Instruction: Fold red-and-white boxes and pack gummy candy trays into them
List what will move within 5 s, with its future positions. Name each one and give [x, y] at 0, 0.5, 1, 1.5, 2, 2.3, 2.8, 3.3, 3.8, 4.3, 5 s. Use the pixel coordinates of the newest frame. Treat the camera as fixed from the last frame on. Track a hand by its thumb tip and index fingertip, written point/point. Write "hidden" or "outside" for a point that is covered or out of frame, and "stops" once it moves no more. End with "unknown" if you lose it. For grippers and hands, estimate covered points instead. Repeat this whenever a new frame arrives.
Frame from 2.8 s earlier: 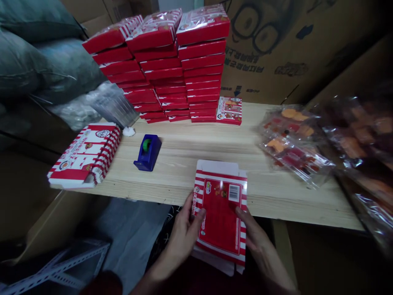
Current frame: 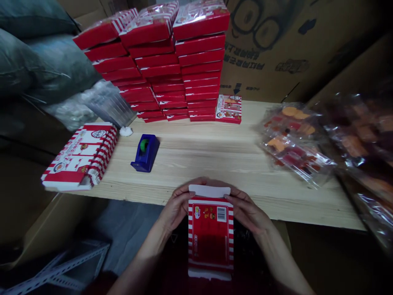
red-and-white striped candy box: [211, 232] [212, 240] [215, 235] [214, 236] [212, 239] [213, 235] [213, 233] [212, 233] [212, 234] [209, 235] [205, 238]
left hand: [198, 194]/[202, 183] [199, 206]/[208, 200] [212, 198]/[218, 193] [212, 201]/[221, 194] [210, 205]/[218, 195] [210, 198]/[217, 193] [213, 194]/[217, 194] [220, 193]/[222, 194] [217, 195]/[223, 192] [216, 197]/[219, 199] [214, 202]/[208, 205]
right hand: [225, 196]/[220, 187] [229, 210]/[223, 205] [227, 200]/[220, 194] [226, 202]/[220, 193] [225, 206]/[220, 197] [227, 200]/[219, 192] [228, 195]/[222, 193] [232, 208]/[225, 192] [229, 211]/[224, 190] [226, 213]/[220, 190] [221, 212]/[216, 191]

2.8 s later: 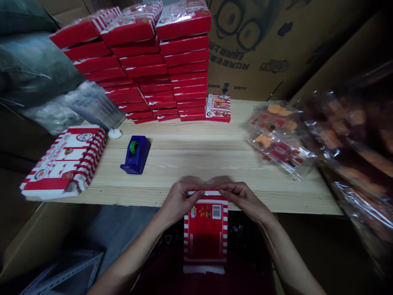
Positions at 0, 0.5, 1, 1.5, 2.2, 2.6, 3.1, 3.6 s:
red-and-white striped candy box: [205, 230] [204, 231] [204, 231] [201, 233] [197, 235] [197, 234] [197, 235] [202, 232]
left hand: [204, 192]/[209, 192] [211, 191]/[213, 192] [209, 192]/[214, 190] [207, 195]/[210, 197] [206, 199]/[200, 203] [205, 200]/[198, 203] [207, 197]/[204, 202] [183, 197]/[192, 187]
right hand: [219, 192]/[213, 190] [223, 205]/[216, 189] [220, 207]/[214, 187] [217, 209]/[211, 188] [213, 209]/[207, 189] [211, 209]/[206, 189] [212, 209]/[206, 187] [223, 207]/[216, 192]

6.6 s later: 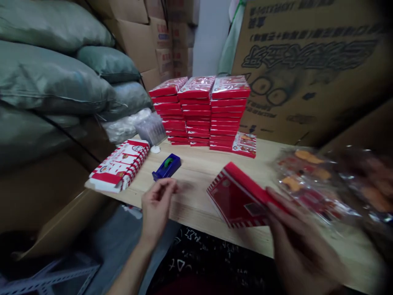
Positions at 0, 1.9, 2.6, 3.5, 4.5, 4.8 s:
red-and-white striped candy box: [246, 201] [215, 198] [216, 190] [218, 203] [224, 210] [226, 209]
clear-wrapped gummy candy tray: [313, 197] [323, 191] [248, 172] [166, 224] [179, 222] [181, 208]
left hand: [175, 184]/[176, 182] [212, 181]/[206, 173] [233, 211]/[228, 187] [156, 231]/[150, 213] [171, 223]/[182, 211] [171, 199]/[170, 189]
right hand: [270, 220]/[270, 207] [303, 199]/[308, 186] [231, 223]/[237, 189] [219, 226]/[207, 187] [226, 234]/[207, 197] [221, 228]/[211, 191]

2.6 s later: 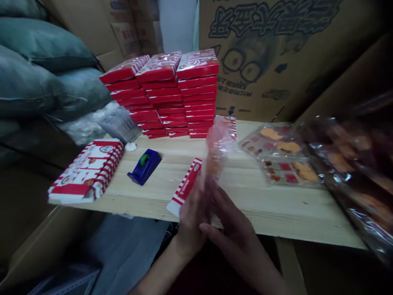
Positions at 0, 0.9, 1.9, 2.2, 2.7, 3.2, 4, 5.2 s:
red-and-white striped candy box: [187, 187] [201, 192] [208, 199] [209, 197] [206, 208] [200, 216] [193, 244] [204, 246]
clear-wrapped gummy candy tray: [214, 164] [144, 230] [155, 229] [160, 210] [157, 203] [155, 197] [181, 206] hidden
left hand: [211, 202]/[203, 179] [134, 238]/[129, 218] [149, 227]/[162, 210] [149, 200]/[148, 188] [144, 189]/[143, 174] [141, 179]/[140, 161] [187, 191]/[192, 186] [186, 210]/[195, 208]
right hand: [206, 220]/[210, 181] [204, 215]/[189, 178] [212, 221]/[190, 189] [206, 217]/[193, 182] [201, 224]/[192, 189] [191, 229]/[196, 194] [200, 233]/[207, 200] [219, 222]/[217, 224]

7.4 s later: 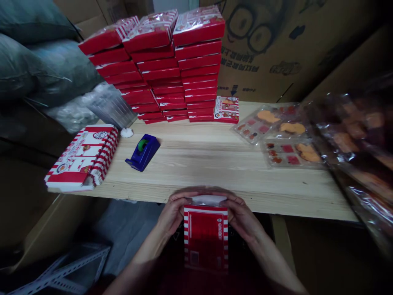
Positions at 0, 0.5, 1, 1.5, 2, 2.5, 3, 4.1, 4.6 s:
left hand: [193, 200]/[197, 191] [194, 206]/[200, 198] [206, 200]/[213, 195] [203, 197]/[210, 190] [193, 197]/[202, 189] [195, 206]/[205, 201] [205, 205]/[212, 197] [204, 203]/[215, 203] [199, 226]/[214, 203]
right hand: [222, 200]/[220, 195] [223, 207]/[217, 203] [215, 199]/[212, 196] [218, 198]/[213, 191] [228, 200]/[221, 190] [232, 207]/[222, 203] [219, 206]/[215, 199] [222, 205]/[213, 196] [228, 224]/[217, 205]

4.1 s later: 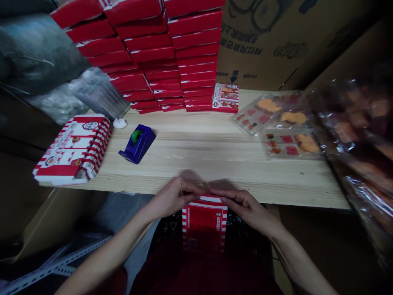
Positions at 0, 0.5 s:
left hand: [201, 196]/[212, 197] [196, 220]/[211, 196]
right hand: [219, 198]/[210, 189] [225, 217]/[214, 198]

